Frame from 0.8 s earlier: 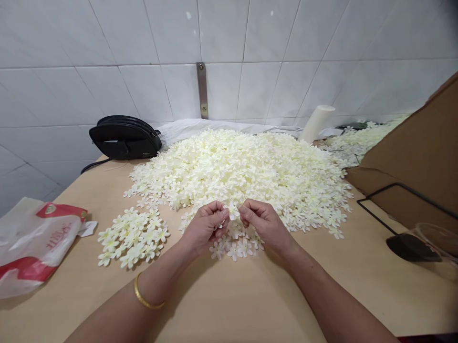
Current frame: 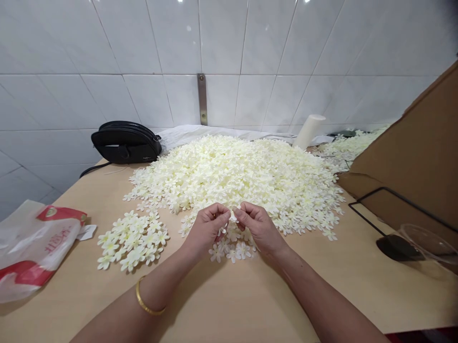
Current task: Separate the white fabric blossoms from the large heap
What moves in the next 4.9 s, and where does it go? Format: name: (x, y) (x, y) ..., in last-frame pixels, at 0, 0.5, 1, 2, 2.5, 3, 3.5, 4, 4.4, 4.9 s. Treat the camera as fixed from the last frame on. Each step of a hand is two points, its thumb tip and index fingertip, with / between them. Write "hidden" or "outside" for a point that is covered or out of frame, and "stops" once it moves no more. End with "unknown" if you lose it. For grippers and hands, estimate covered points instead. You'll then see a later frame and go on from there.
white fabric blossom: (231, 217) (231, 214) (230, 213) (232, 216) (233, 218) (220, 220) (214, 219) (230, 215) (235, 214) (235, 212)
left hand: (233, 212)/(230, 219) (228, 211)/(223, 219) (232, 212)/(227, 218) (231, 214)/(230, 224) (235, 216)/(229, 222) (223, 214)/(218, 221) (221, 201)/(219, 213) (229, 211)/(229, 202) (236, 220)/(233, 222) (236, 216)/(237, 213)
right hand: (236, 210)/(244, 224) (240, 205)/(237, 209) (236, 211)/(242, 222) (237, 215)/(234, 219) (236, 211)/(248, 224) (243, 208)/(258, 223) (247, 206)/(245, 215) (238, 215)/(228, 214) (236, 217)/(235, 215) (237, 214)/(241, 223)

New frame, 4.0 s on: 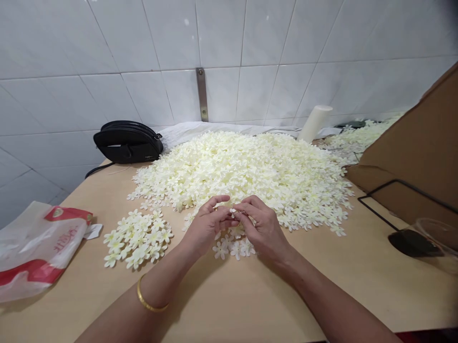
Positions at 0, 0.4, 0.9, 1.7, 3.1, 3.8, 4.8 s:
left hand: (231, 208)/(231, 198) (239, 217)/(236, 219) (239, 213)/(240, 210) (231, 212)/(227, 215) (230, 208)/(228, 209) (238, 214)/(235, 216) (236, 211)/(228, 227)
right hand: (241, 212)/(230, 211) (238, 214)/(237, 212) (240, 211)/(244, 220) (240, 209)/(258, 222) (238, 216)/(240, 222) (241, 210)/(240, 217) (243, 208)/(243, 218)

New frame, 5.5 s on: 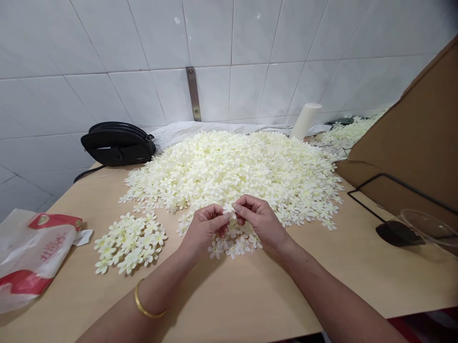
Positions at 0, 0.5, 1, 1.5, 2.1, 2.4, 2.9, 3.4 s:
left hand: (232, 215)/(226, 219) (219, 210)/(215, 215) (213, 212)/(210, 215) (216, 210)/(215, 206) (217, 213)/(217, 216) (216, 207)/(216, 204) (189, 257)/(197, 259) (153, 255)/(160, 260)
right hand: (235, 206)/(237, 214) (238, 208)/(236, 214) (234, 210)/(230, 203) (233, 209)/(230, 212) (233, 212)/(230, 216) (236, 207)/(232, 211) (235, 214)/(234, 214) (236, 213)/(234, 215)

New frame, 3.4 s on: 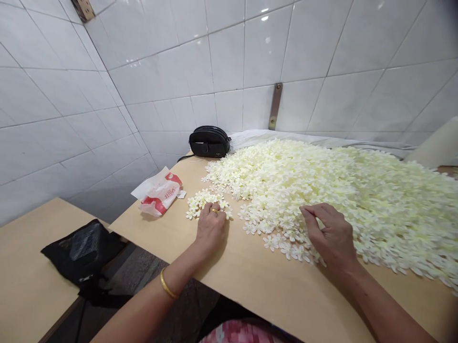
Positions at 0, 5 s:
left hand: (224, 218)/(227, 224) (254, 253)/(250, 231)
right hand: (304, 213)/(302, 215) (307, 301)/(295, 287)

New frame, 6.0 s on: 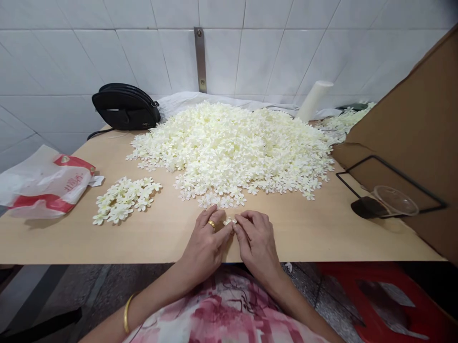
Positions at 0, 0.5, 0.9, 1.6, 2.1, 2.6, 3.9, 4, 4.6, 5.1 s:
white fabric blossom: (230, 222) (223, 223) (223, 220) (233, 214) (224, 212) (226, 217) (216, 211) (216, 211) (216, 211) (211, 208)
left hand: (226, 235)/(237, 230) (217, 228)/(222, 218) (217, 229)/(225, 222) (218, 231)/(226, 228) (222, 212)/(223, 212) (220, 215)/(221, 217) (212, 209)/(209, 214) (212, 209)/(210, 214) (212, 209)/(210, 214) (205, 207)/(203, 211)
right hand: (240, 227)/(234, 219) (230, 229)/(228, 228) (231, 228)/(228, 229) (242, 214)/(242, 221) (232, 209)/(230, 218) (242, 191)/(239, 196) (242, 191)/(238, 195) (241, 190)/(239, 194) (245, 188)/(241, 195) (238, 190)/(232, 195)

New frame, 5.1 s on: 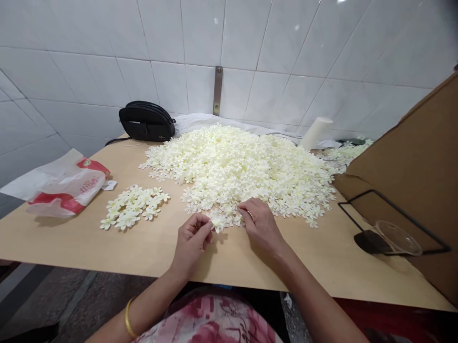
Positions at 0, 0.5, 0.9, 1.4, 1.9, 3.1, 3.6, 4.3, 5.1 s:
right hand: (245, 209)/(239, 213) (244, 206)/(241, 212) (231, 207)/(229, 210) (236, 203)/(233, 209) (240, 203)/(237, 210) (253, 183)/(250, 189) (233, 206)/(230, 213) (234, 203)/(232, 210) (245, 147)/(242, 150)

